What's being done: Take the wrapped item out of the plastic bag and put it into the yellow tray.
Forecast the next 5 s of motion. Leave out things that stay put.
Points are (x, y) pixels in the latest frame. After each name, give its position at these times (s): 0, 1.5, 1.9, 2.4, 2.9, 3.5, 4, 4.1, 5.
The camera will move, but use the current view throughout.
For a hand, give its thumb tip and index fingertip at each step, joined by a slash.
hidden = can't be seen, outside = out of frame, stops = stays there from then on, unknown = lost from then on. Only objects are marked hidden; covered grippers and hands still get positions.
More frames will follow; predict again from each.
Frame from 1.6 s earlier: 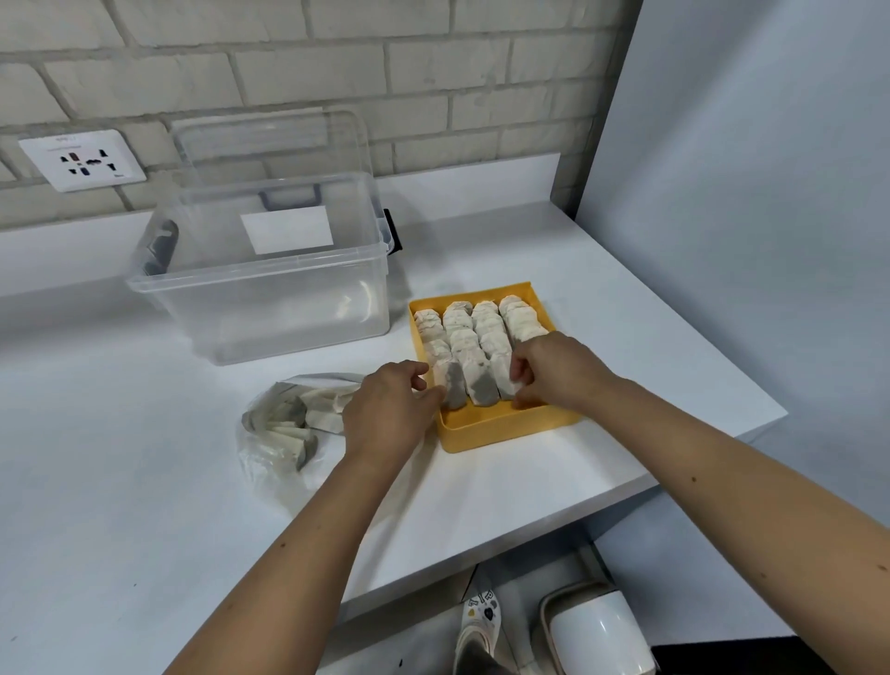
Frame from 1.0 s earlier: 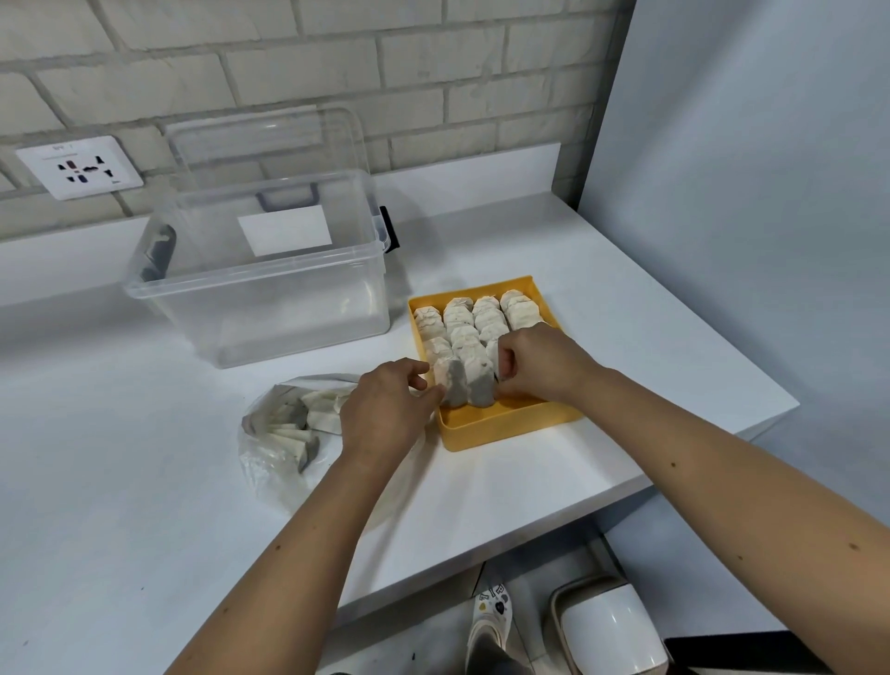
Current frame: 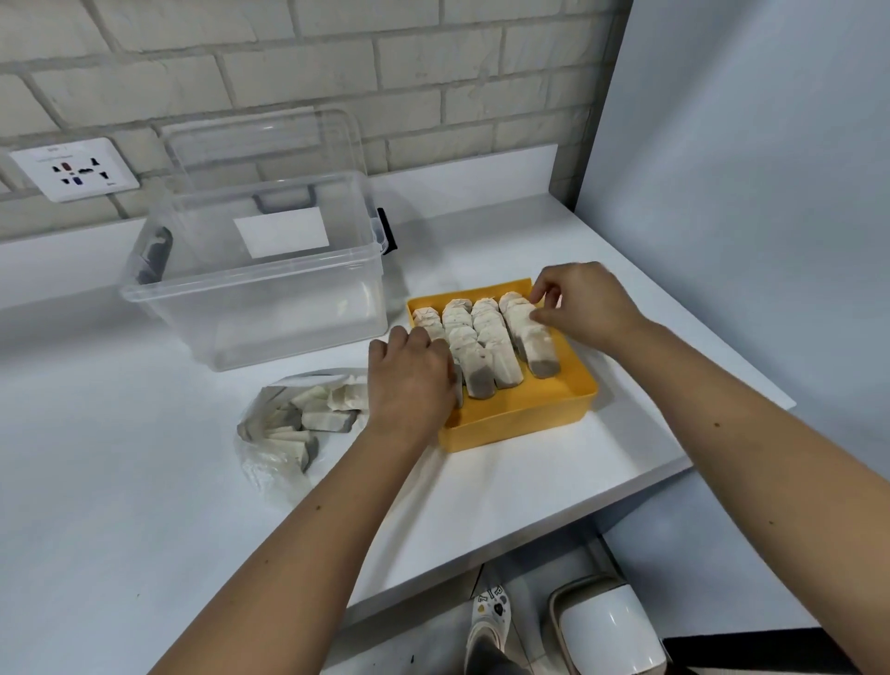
small stack of white tea bags: hidden hidden hidden hidden (313, 432) (287, 457) (242, 433) (246, 432) (276, 459)
left hand: (450, 365)/(439, 353) (462, 334)/(451, 326) (330, 383)/(334, 383) (282, 443)/(299, 426) (296, 412)/(296, 415) (277, 438)/(282, 434) (226, 429)/(249, 426) (232, 425)/(254, 427) (271, 464)/(282, 465)
right hand: (534, 316)/(533, 306) (484, 336)/(489, 320) (393, 385)/(393, 380) (337, 452)/(334, 444) (318, 438)/(326, 414) (311, 436)/(304, 427) (310, 455)/(317, 455) (328, 447)/(338, 443) (386, 434)/(362, 428)

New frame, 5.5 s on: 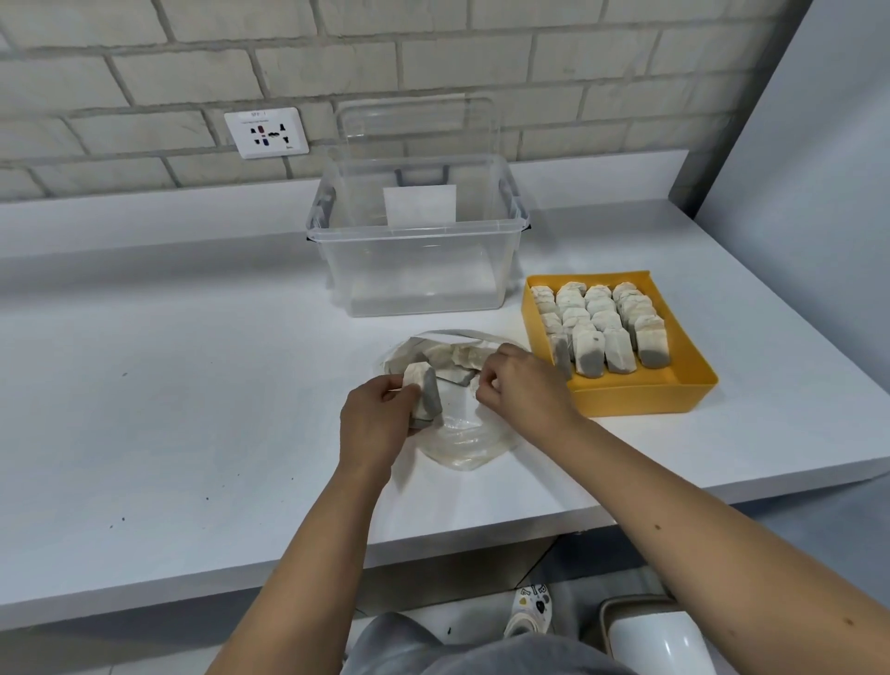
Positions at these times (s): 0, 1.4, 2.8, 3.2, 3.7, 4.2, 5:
small stack of white tea bags: (423, 391) (412, 386) (411, 398) (413, 396) (474, 382) (515, 369) (521, 368)
white tea bag: hidden hidden hidden (441, 364) (475, 372) (579, 347) (655, 348)
left hand: (411, 391)/(423, 385) (412, 388)/(414, 388) (407, 399)/(415, 419) (402, 400)/(409, 414) (479, 385)/(487, 386) (514, 364)/(525, 383) (521, 363)/(532, 365)
right hand: (487, 373)/(487, 376) (462, 376)/(453, 371) (436, 371)/(414, 359) (454, 362)/(462, 362) (491, 389)/(489, 385) (585, 328)/(595, 329) (660, 338)/(669, 326)

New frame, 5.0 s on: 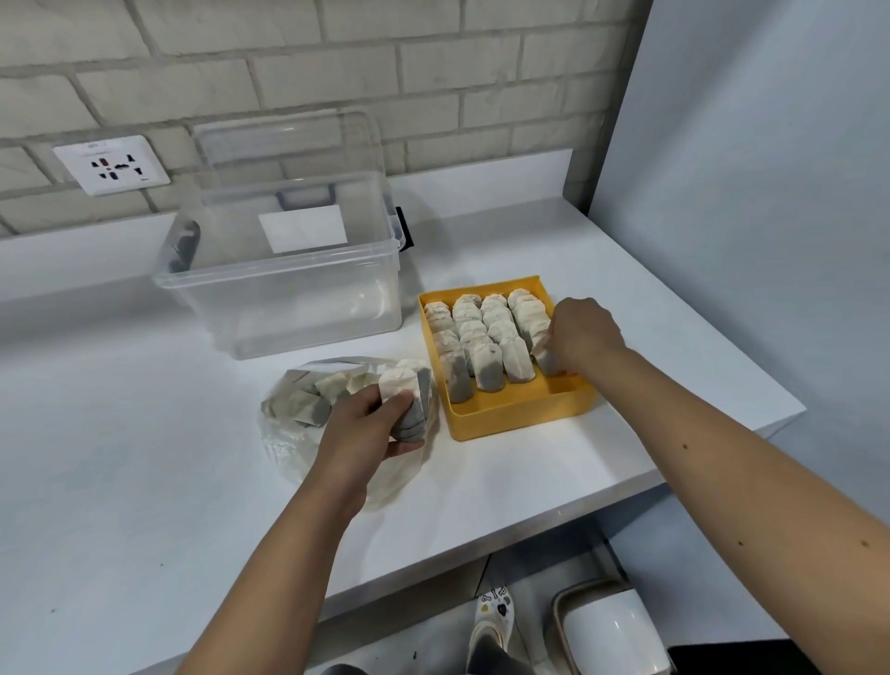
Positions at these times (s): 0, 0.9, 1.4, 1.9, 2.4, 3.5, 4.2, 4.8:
small stack of white tea bags: (405, 399) (429, 391) (439, 402) (450, 415) (422, 386) (433, 396) (437, 398) (437, 410)
white tea bag: hidden hidden hidden (438, 370) (529, 379) hidden hidden hidden
left hand: (404, 395)/(416, 395) (428, 385)/(439, 388) (435, 386)/(442, 382) (451, 412)/(455, 396) (423, 396)/(428, 393) (434, 384)/(438, 379) (433, 389)/(449, 380) (436, 368)/(465, 381)
right hand: (551, 343)/(558, 330) (445, 347)/(447, 352) (439, 367)/(438, 348) (444, 345)/(450, 346) (536, 369)/(537, 366) (431, 370)/(435, 361) (438, 336)/(442, 340) (439, 352)/(439, 359)

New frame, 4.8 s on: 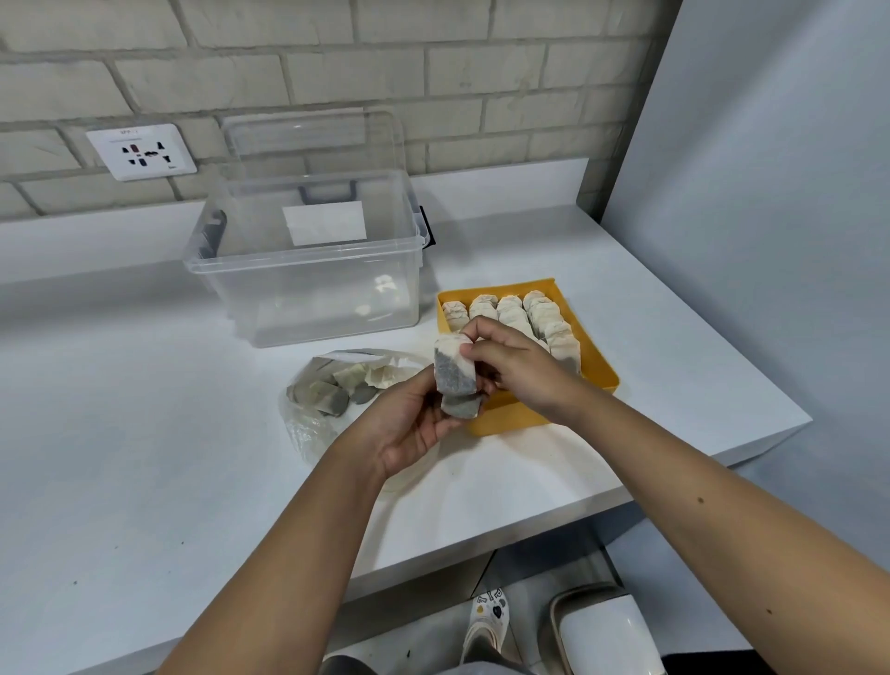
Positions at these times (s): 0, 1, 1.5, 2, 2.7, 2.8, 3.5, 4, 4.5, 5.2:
small stack of white tea bags: (460, 402) (440, 385) (450, 390) (440, 397) (432, 383) (431, 384) hidden hidden hidden hidden
white tea bag: (455, 365) (513, 382) (511, 377) (511, 377) (511, 377) (511, 377) (511, 377) (511, 377) (526, 378) (504, 368)
white tea bag: hidden (439, 364) (452, 373) (456, 357) (478, 379) stops
left hand: (461, 362)/(487, 375) (436, 374)/(433, 367) (445, 387)/(439, 367) (442, 373)/(440, 348) (425, 379)/(421, 355) (426, 379)/(421, 354) (483, 321)/(485, 309) (509, 367)/(482, 346) (504, 339)/(491, 336) (496, 334)/(488, 329)
right hand: (463, 346)/(464, 353) (512, 367)/(517, 364) (504, 327)/(511, 325) (471, 323)/(472, 322) (477, 380)/(476, 362) (474, 373)/(472, 355) (522, 326)/(529, 324) (563, 334)/(569, 333) (534, 362)/(532, 358) (547, 345)/(551, 323)

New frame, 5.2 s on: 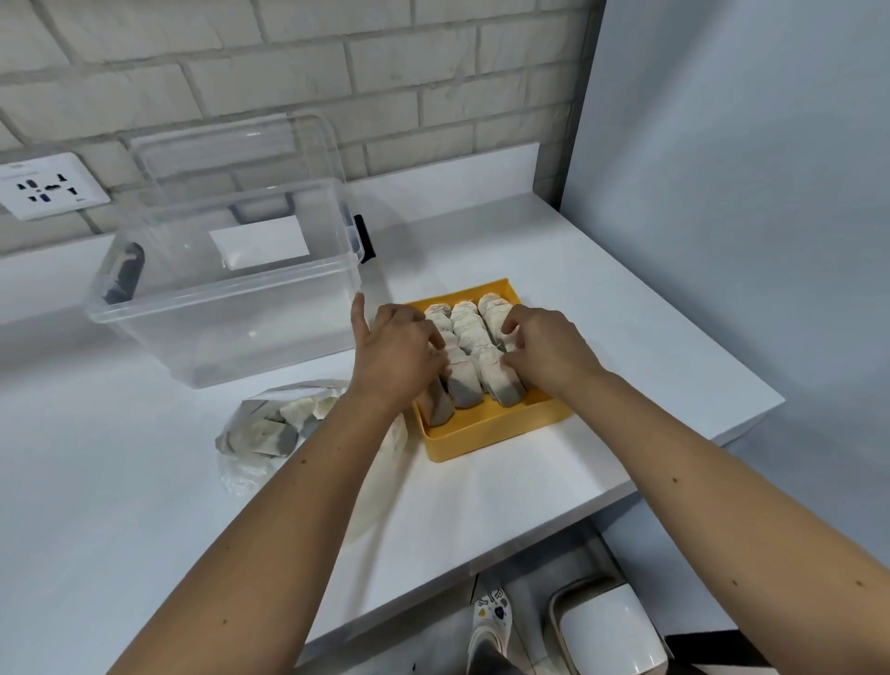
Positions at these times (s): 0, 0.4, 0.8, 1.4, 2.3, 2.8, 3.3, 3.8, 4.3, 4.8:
small bunch of white tea bags: hidden hidden hidden hidden (315, 459) (279, 435) (248, 461) (262, 452) (259, 451) (257, 458)
left hand: (447, 349)/(439, 343) (303, 391)/(309, 387) (263, 448)/(269, 431) (256, 462)/(267, 395) (252, 476)/(248, 408) (252, 430)/(263, 436) (234, 451)/(238, 465) (239, 447)/(255, 452) (247, 464)/(250, 446) (238, 468)/(242, 455)
right hand: (503, 354)/(506, 330) (442, 386)/(447, 376) (321, 459)/(305, 448) (269, 456)/(287, 403) (316, 454)/(294, 432) (284, 426)/(294, 415) (339, 503)/(339, 489) (286, 465)/(289, 471) (312, 421)/(312, 422) (329, 426)/(330, 427)

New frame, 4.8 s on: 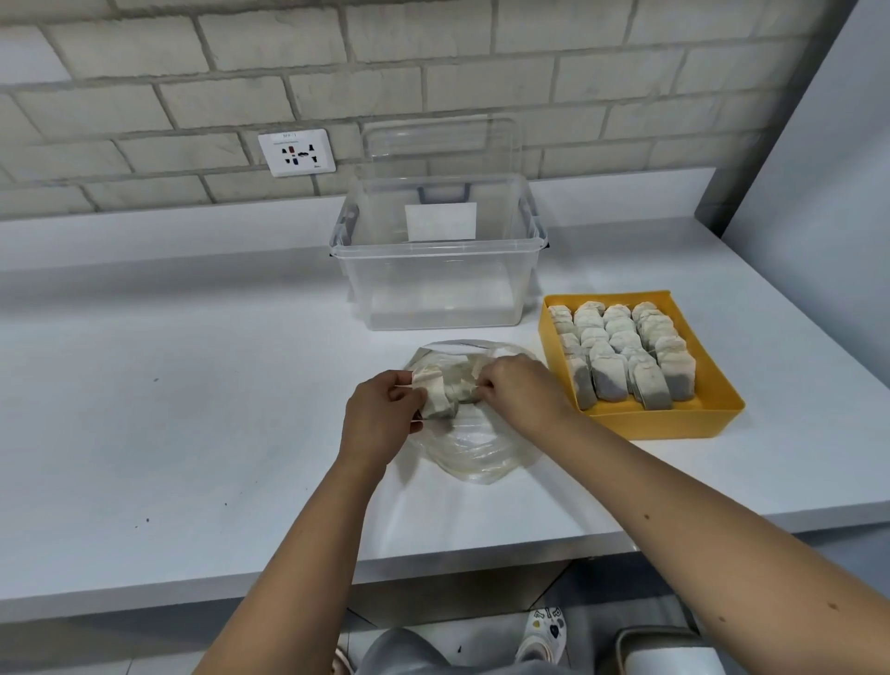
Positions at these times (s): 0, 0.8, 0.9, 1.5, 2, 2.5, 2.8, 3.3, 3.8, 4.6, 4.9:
small bunch of white tea bags: (431, 391) (446, 391) (434, 391) (425, 394) (498, 397) (587, 375) (590, 363) (598, 369) (620, 364) (618, 352) (616, 353)
white tea bag: hidden hidden hidden (456, 373) (509, 384) (660, 379) (693, 389) (687, 386) hidden hidden hidden
left hand: (416, 395)/(421, 385) (437, 390)/(439, 387) (422, 388)/(425, 383) (406, 384)/(413, 386) (505, 393)/(498, 401) (590, 364)/(586, 363) (578, 350)/(586, 351) (593, 356)/(589, 353) (609, 353)/(609, 355) (624, 365)/(616, 349) (610, 358)/(611, 351)
right hand: (485, 383)/(483, 386) (460, 375)/(465, 378) (481, 367)/(474, 363) (460, 375)/(463, 381) (511, 394)/(509, 398) (664, 355)/(667, 348) (689, 381)/(696, 375) (680, 363)/(685, 353) (635, 363)/(641, 335) (635, 333)/(647, 333) (641, 326)/(651, 330)

